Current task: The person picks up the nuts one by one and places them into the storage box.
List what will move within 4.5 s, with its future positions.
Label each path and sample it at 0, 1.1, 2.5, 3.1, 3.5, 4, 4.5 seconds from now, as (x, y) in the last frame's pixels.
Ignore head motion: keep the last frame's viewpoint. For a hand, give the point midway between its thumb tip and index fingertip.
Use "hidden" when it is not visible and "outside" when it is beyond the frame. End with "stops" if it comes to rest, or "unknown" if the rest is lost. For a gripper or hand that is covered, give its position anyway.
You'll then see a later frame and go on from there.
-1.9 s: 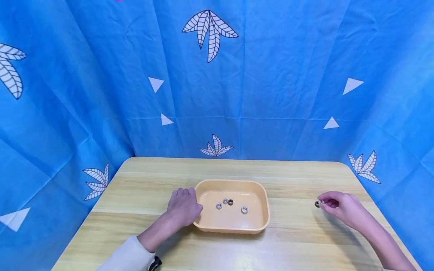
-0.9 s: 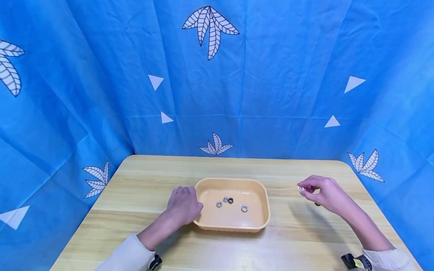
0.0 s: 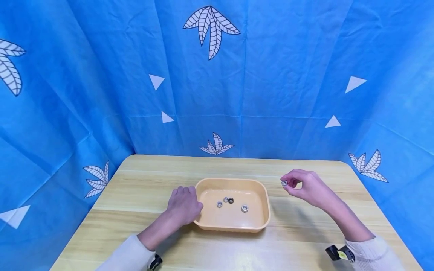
silver hex nut: (284, 183) (261, 183) (237, 188) (234, 195) (235, 197) (236, 200) (237, 200)
right hand: (281, 185) (258, 184) (233, 191) (236, 197) (238, 199) stops

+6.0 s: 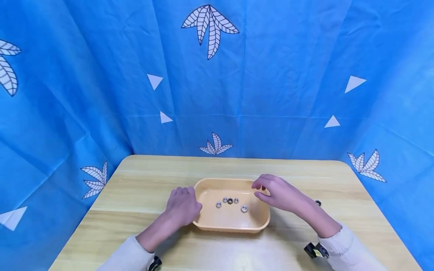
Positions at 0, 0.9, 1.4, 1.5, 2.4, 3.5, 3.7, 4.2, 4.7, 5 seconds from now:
right hand: (252, 193) (275, 195) (280, 199) (281, 199) (297, 200) (312, 200) (313, 200) (314, 203) stops

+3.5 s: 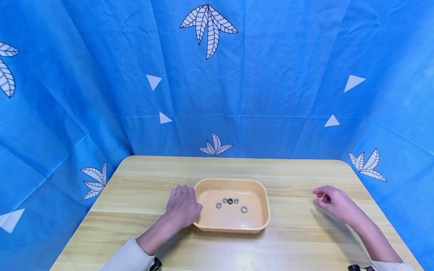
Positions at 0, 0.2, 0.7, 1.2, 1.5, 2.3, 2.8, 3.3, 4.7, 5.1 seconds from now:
black hex nut: hidden hidden (318, 202) (318, 202) (317, 202) (316, 202) (312, 198) (308, 194) (288, 186) (278, 185)
right hand: (312, 199) (313, 200) (314, 202) (316, 203) (316, 204) (315, 204) (310, 202) (305, 198) (287, 188) (276, 188)

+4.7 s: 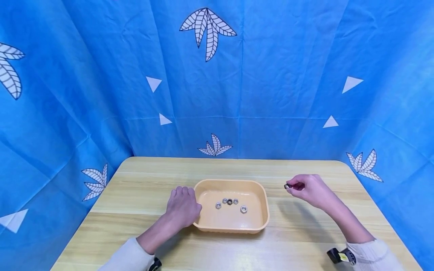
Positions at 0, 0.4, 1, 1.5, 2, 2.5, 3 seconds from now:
black hex nut: (287, 187) (277, 186) (262, 186) (249, 187) (245, 192) (243, 200) (243, 202)
right hand: (285, 189) (275, 189) (259, 188) (248, 190) (242, 195) (245, 202) (245, 204)

